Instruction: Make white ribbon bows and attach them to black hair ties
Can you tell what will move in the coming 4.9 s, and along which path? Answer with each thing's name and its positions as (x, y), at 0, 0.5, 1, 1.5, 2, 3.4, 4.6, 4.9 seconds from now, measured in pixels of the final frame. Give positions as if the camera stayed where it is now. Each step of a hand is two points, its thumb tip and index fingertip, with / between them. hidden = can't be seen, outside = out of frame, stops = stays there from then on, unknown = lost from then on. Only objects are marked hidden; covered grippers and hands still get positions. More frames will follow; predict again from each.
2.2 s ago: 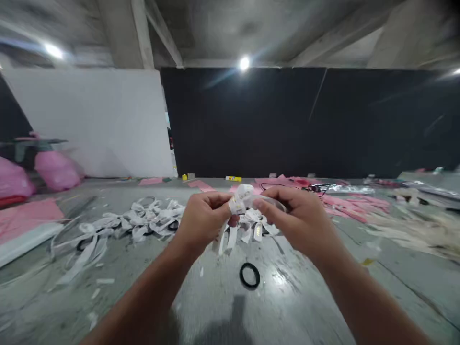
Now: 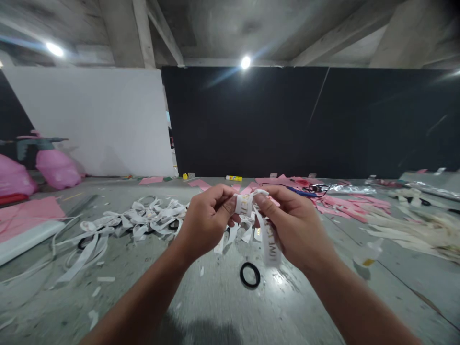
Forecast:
white ribbon bow: (253, 204) (248, 205) (247, 206) (237, 210) (251, 220) (230, 279) (225, 284) (220, 280)
left hand: (240, 199)/(241, 204) (219, 184)/(223, 199) (227, 193)/(228, 202) (203, 180)/(212, 198) (253, 219)/(243, 229) (238, 293)/(235, 286) (225, 272)/(222, 284) (215, 261)/(206, 274)
right hand: (254, 191)/(252, 192) (260, 195)/(258, 205) (255, 193)/(258, 207) (256, 203)/(252, 214) (272, 214)/(271, 226) (233, 286)/(231, 264) (232, 283)/(230, 302) (235, 292)/(230, 316)

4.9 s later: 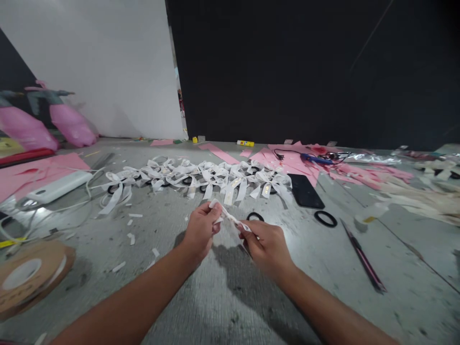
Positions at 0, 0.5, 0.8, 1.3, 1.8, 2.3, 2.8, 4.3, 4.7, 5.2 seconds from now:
white ribbon bow: (230, 218) (232, 218) (237, 217) (242, 219) (237, 216) (232, 215) (240, 221) (236, 221) (239, 218) (243, 221)
left hand: (227, 202)/(218, 214) (230, 203)/(225, 214) (240, 217)/(236, 218) (247, 231)/(237, 234) (236, 212)/(235, 225) (238, 212)/(235, 218) (250, 229)/(237, 241) (228, 206)/(233, 220) (241, 213)/(242, 214) (234, 212)/(244, 204)
right hand: (242, 227)/(237, 242) (234, 222)/(234, 222) (238, 219)/(236, 216) (242, 215)/(244, 215) (237, 223)/(238, 215) (229, 231)/(242, 239) (238, 219)/(234, 219) (242, 218)/(246, 243) (244, 214)/(240, 226) (236, 220)/(233, 226)

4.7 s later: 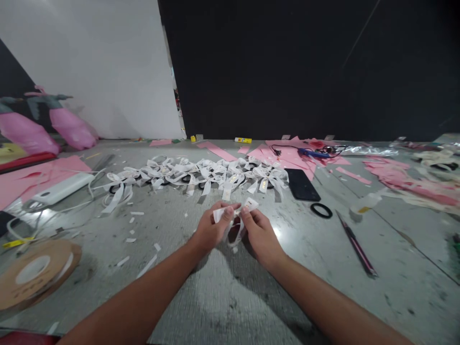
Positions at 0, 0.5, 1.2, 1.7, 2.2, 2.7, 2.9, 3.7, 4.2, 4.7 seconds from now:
left hand: (236, 206)/(239, 208) (230, 206)/(241, 199) (238, 214)/(237, 222) (227, 207)/(231, 212) (230, 205)/(229, 212) (235, 213)/(230, 198) (241, 216)/(238, 210) (237, 211)/(235, 217) (239, 216)/(237, 218) (238, 211)/(232, 216)
right hand: (240, 207)/(237, 220) (232, 214)/(230, 220) (235, 222)/(234, 210) (231, 224)/(228, 210) (233, 221)/(237, 234) (239, 208)/(241, 226) (240, 207)/(237, 215) (239, 209)/(240, 212) (237, 209)/(234, 209) (238, 209)/(234, 209)

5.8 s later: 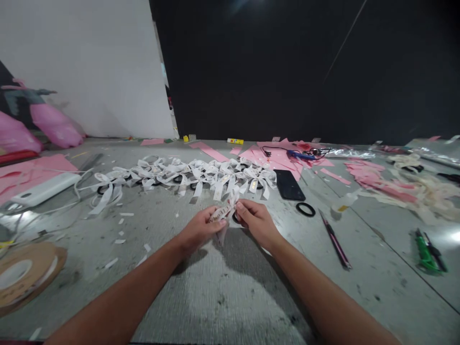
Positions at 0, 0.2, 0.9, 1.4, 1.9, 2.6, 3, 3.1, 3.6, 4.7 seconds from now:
white ribbon bow: (226, 211) (227, 212) (204, 240) stops
black hair tie: (238, 217) (239, 216) (241, 216) (234, 221) (238, 226) (246, 223) stops
small glue bottle with yellow label: (344, 203) (344, 203) (344, 203) (344, 203) (344, 203) (348, 188) (270, 196) (268, 194) (263, 198) (260, 199)
left hand: (229, 220)/(227, 216) (225, 209)/(230, 217) (201, 245)/(193, 228) (195, 294)/(199, 275) (194, 293)/(197, 267) (221, 272)/(228, 254) (251, 242)/(250, 240) (251, 243)/(252, 241) (250, 243)/(254, 233) (251, 248)/(255, 238)
right hand: (234, 204)/(237, 219) (231, 207)/(230, 219) (232, 213)/(235, 206) (230, 223)/(230, 210) (234, 215)/(239, 219) (330, 190)/(337, 193) (262, 192)/(266, 193) (263, 195)/(264, 194) (265, 195)/(262, 195) (258, 196)/(262, 201)

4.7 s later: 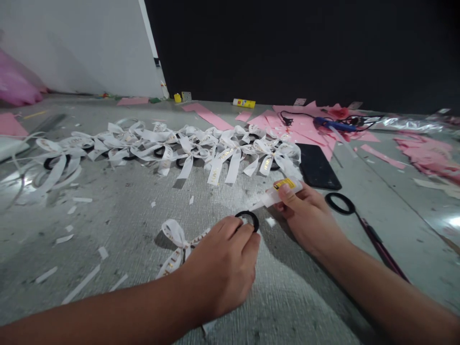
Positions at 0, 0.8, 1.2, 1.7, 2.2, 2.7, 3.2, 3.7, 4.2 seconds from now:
small glue bottle with yellow label: (280, 191) (282, 191) (282, 191) (296, 198) (287, 188) (284, 194) stops
right hand: (277, 184)/(279, 192) (277, 183)/(281, 191) (277, 183)/(280, 191) (283, 180)/(289, 187) (287, 185)/(280, 182) (279, 185)/(276, 191) (276, 184)/(273, 193) (273, 182)/(274, 196) (272, 183)/(274, 197)

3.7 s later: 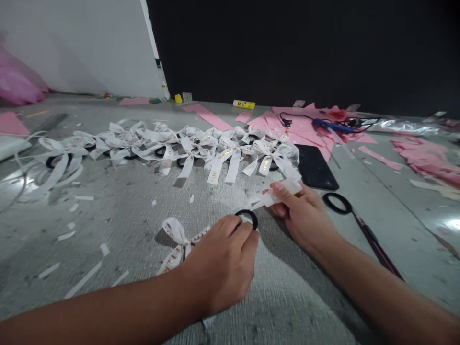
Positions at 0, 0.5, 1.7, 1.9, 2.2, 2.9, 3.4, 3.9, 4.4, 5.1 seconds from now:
small glue bottle with yellow label: (281, 192) (281, 192) (327, 198) (301, 194) (297, 186) (284, 193) stops
right hand: (272, 181)/(273, 194) (271, 182)/(273, 196) (294, 186)/(308, 181) (281, 191)/(295, 180) (292, 186)/(293, 174) (274, 188)/(279, 187) (275, 186)/(280, 189) (274, 184)/(280, 189) stops

